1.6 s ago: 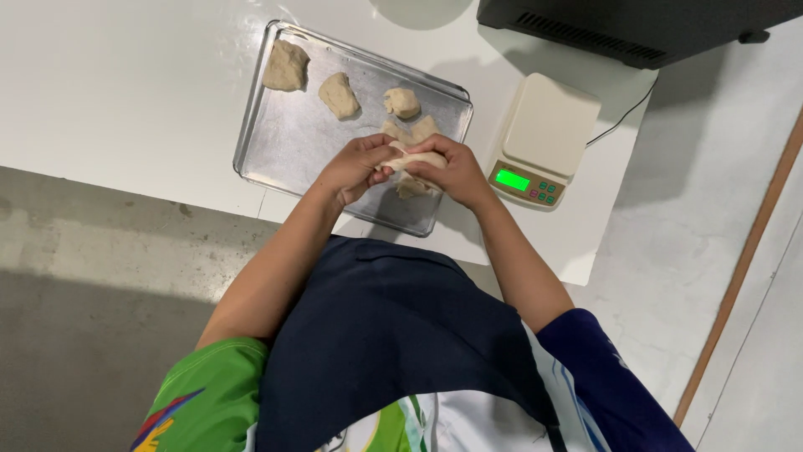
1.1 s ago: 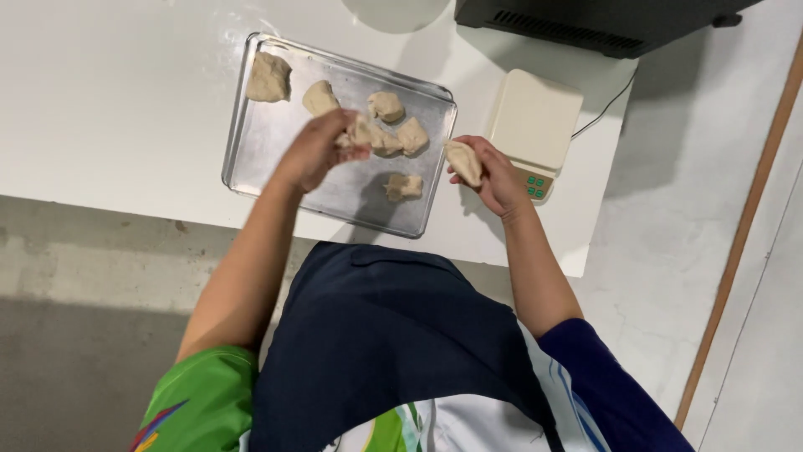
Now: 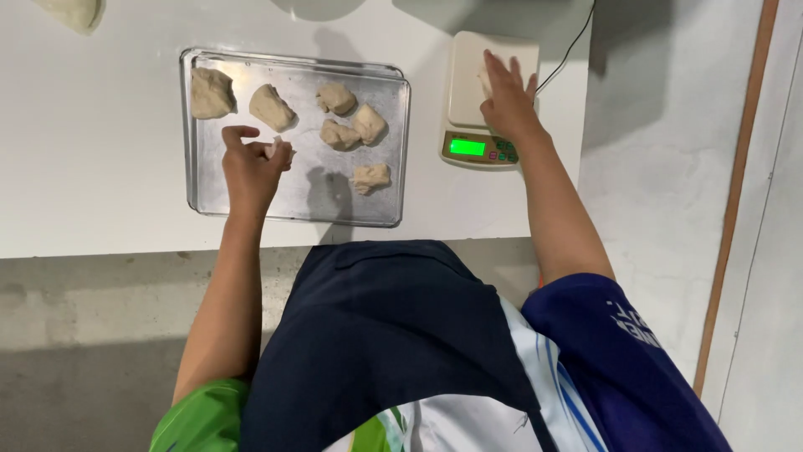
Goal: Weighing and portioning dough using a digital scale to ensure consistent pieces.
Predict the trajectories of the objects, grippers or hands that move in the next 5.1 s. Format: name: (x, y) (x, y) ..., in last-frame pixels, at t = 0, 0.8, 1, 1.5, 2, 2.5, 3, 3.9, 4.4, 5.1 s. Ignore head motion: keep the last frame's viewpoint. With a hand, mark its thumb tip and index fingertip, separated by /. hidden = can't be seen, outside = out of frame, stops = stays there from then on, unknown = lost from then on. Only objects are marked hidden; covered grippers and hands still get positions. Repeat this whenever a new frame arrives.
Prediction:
oblong dough piece: (487, 83) (501, 76) (501, 76) (443, 86) (344, 175) stops
medium dough piece: (272, 108) (272, 108) (272, 108) (272, 108) (308, 117) (373, 117) (508, 81) (496, 66) (419, 128) (404, 138)
clump of dough scraps: (281, 152) (253, 170) (241, 174) hidden hidden hidden hidden (331, 175) (379, 140) (335, 131)
left hand: (285, 144)/(257, 133) (242, 164)/(242, 134) (232, 159)/(240, 136) (226, 148)/(251, 164) (329, 135)/(287, 86) (370, 146)/(360, 110) (362, 152)/(360, 142) (329, 160)/(330, 149) (403, 139)/(399, 110) (398, 145)/(390, 137)
right hand: (493, 100)/(485, 52) (559, 94)/(557, 76) (537, 85)/(536, 69) (441, 96)/(449, 73) (374, 158)/(372, 130) (385, 113)/(380, 97) (510, 77)/(525, 56) (496, 70)/(521, 52) (424, 140)/(413, 117) (397, 154)/(397, 135)

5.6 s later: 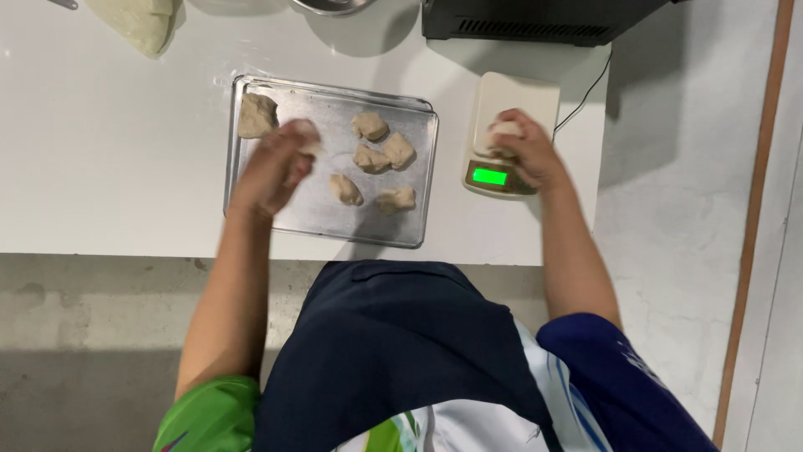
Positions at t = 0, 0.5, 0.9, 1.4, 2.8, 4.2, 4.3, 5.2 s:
medium dough piece: (503, 133) (515, 122) (328, 130) stops
large dough piece: (257, 116) (257, 116) (257, 116) (257, 116) (264, 124) (501, 137) (510, 119) (502, 117)
clump of dough scraps: (305, 139) (301, 179) (278, 178) (265, 183) (244, 233) hidden hidden (368, 190)
left hand: (308, 134)/(313, 133) (301, 161)/(308, 162) (270, 152)/(287, 147) (244, 149)/(262, 171) (236, 200)/(253, 200) (461, 167)/(461, 131) (450, 176)/(446, 144) (356, 145)/(387, 157)
right hand: (496, 139)/(500, 121) (502, 129)/(518, 103) (536, 130)/(535, 108) (541, 136)/(540, 121) (274, 128)/(274, 110) (498, 149)/(502, 125) (504, 132)/(512, 107) (564, 142)/(571, 125)

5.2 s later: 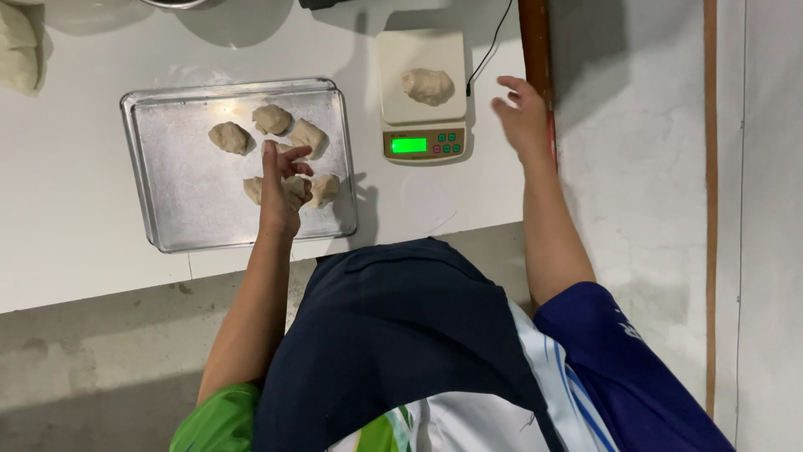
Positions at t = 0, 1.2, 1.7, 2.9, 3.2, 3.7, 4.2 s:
large dough piece: (428, 85) (385, 148) (448, 82) (448, 91) (445, 96) (430, 68) (425, 61)
clump of dough scraps: (295, 188) (354, 171) (249, 114) (294, 180) (292, 190) (298, 211) (324, 198)
left hand: (267, 145)/(311, 150) (363, 147)/(370, 151) (241, 104)/(260, 100) (298, 174)/(296, 162) (291, 177)/(297, 176) (288, 185)/(312, 181) (326, 185)/(334, 152)
right hand: (495, 100)/(499, 81) (371, 160)/(374, 146) (432, 86)/(438, 74) (449, 103)/(459, 70) (447, 104)/(456, 73) (448, 76)/(445, 59) (421, 80)/(428, 47)

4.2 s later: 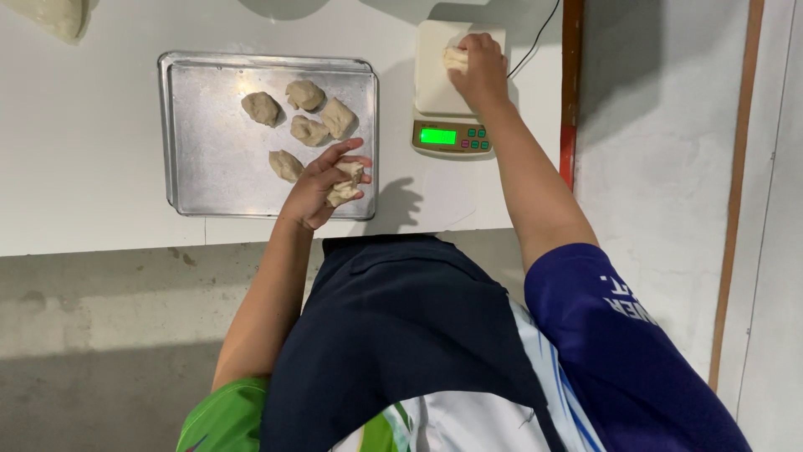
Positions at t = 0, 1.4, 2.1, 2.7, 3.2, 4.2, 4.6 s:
medium dough piece: (261, 108) (261, 108) (261, 108) (261, 108) (261, 108) (469, 88) (413, 81)
large dough piece: (455, 59) (444, 71) (458, 75) (460, 78) (219, 96) (154, 111) (154, 111)
clump of dough scraps: (345, 186) (340, 150) (297, 170) (233, 217) (198, 227) (276, 184) (355, 181)
left hand: (348, 173)/(359, 141) (344, 127)/(358, 111) (293, 145)/(293, 112) (221, 198)/(239, 187) (190, 210)/(199, 182) (272, 158)/(293, 165) (355, 177)/(361, 150)
right hand: (450, 77)/(460, 45) (451, 88)/(442, 70) (519, 73)/(512, 65) (452, 83)/(463, 68) (240, 95)/(245, 84) (468, 100)/(484, 69) (358, 191)/(346, 162)

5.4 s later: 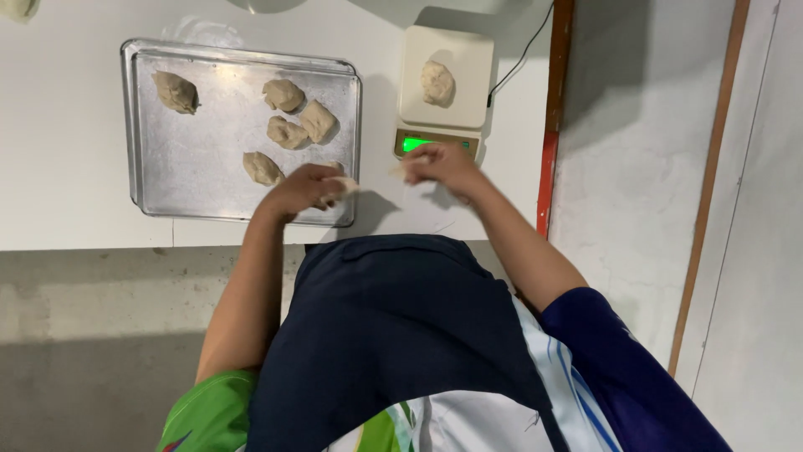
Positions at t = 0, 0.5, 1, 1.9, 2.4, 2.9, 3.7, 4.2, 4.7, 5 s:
medium dough piece: (437, 83) (437, 83) (437, 83) (437, 83) (456, 79) (453, 87) (400, 71) (232, 120) stops
small round dough piece: (282, 94) (282, 94) (282, 94) (282, 94) (282, 94) (282, 94) (282, 94) (330, 86) (369, 79) (478, 81)
clump of dough scraps: (340, 188) (309, 188) (300, 182) hidden hidden hidden (308, 213) (250, 253) (225, 217) (279, 191)
left hand: (342, 185)/(350, 186) (314, 174)/(325, 168) (293, 154)/(315, 167) (442, 151)/(440, 118) (475, 102)/(475, 98) (454, 111)/(463, 95) (306, 199)/(312, 187) (245, 224)/(266, 233) (202, 189)/(232, 184) (266, 162)/(290, 167)
right hand: (411, 167)/(407, 160) (438, 88)/(446, 83) (524, 86)/(516, 81) (472, 96)/(477, 86) (485, 96)/(483, 93) (524, 98)/(518, 94) (411, 84)/(411, 59) (280, 114)/(260, 76) (378, 62)/(380, 54) (487, 68)/(485, 55)

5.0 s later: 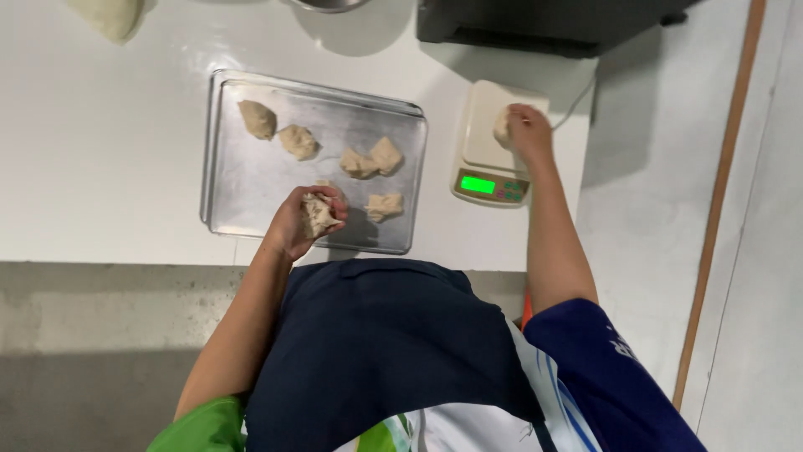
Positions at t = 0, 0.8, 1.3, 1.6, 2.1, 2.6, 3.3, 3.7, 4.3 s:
small round dough piece: (504, 127) (483, 117) (483, 117) (483, 117) (483, 117) (483, 117) (478, 130) (479, 125) (496, 114)
clump of dough scraps: (319, 213) (407, 226) (407, 216) (415, 206) (411, 212) (353, 196) (363, 215) (365, 214) (342, 202)
left hand: (311, 186)/(331, 192) (413, 192)/(417, 188) (400, 179)/(424, 181) (406, 191)/(418, 189) (417, 204)/(416, 201) (359, 177)/(359, 167) (367, 194)/(370, 187) (365, 194)/(368, 190) (340, 183)/(346, 179)
right hand: (513, 117)/(512, 105) (415, 226)/(413, 212) (420, 205)/(418, 197) (435, 205)/(428, 189) (429, 208)/(427, 199) (489, 130)/(493, 117) (476, 160)/(485, 138) (487, 134)/(489, 124) (573, 110)/(563, 117)

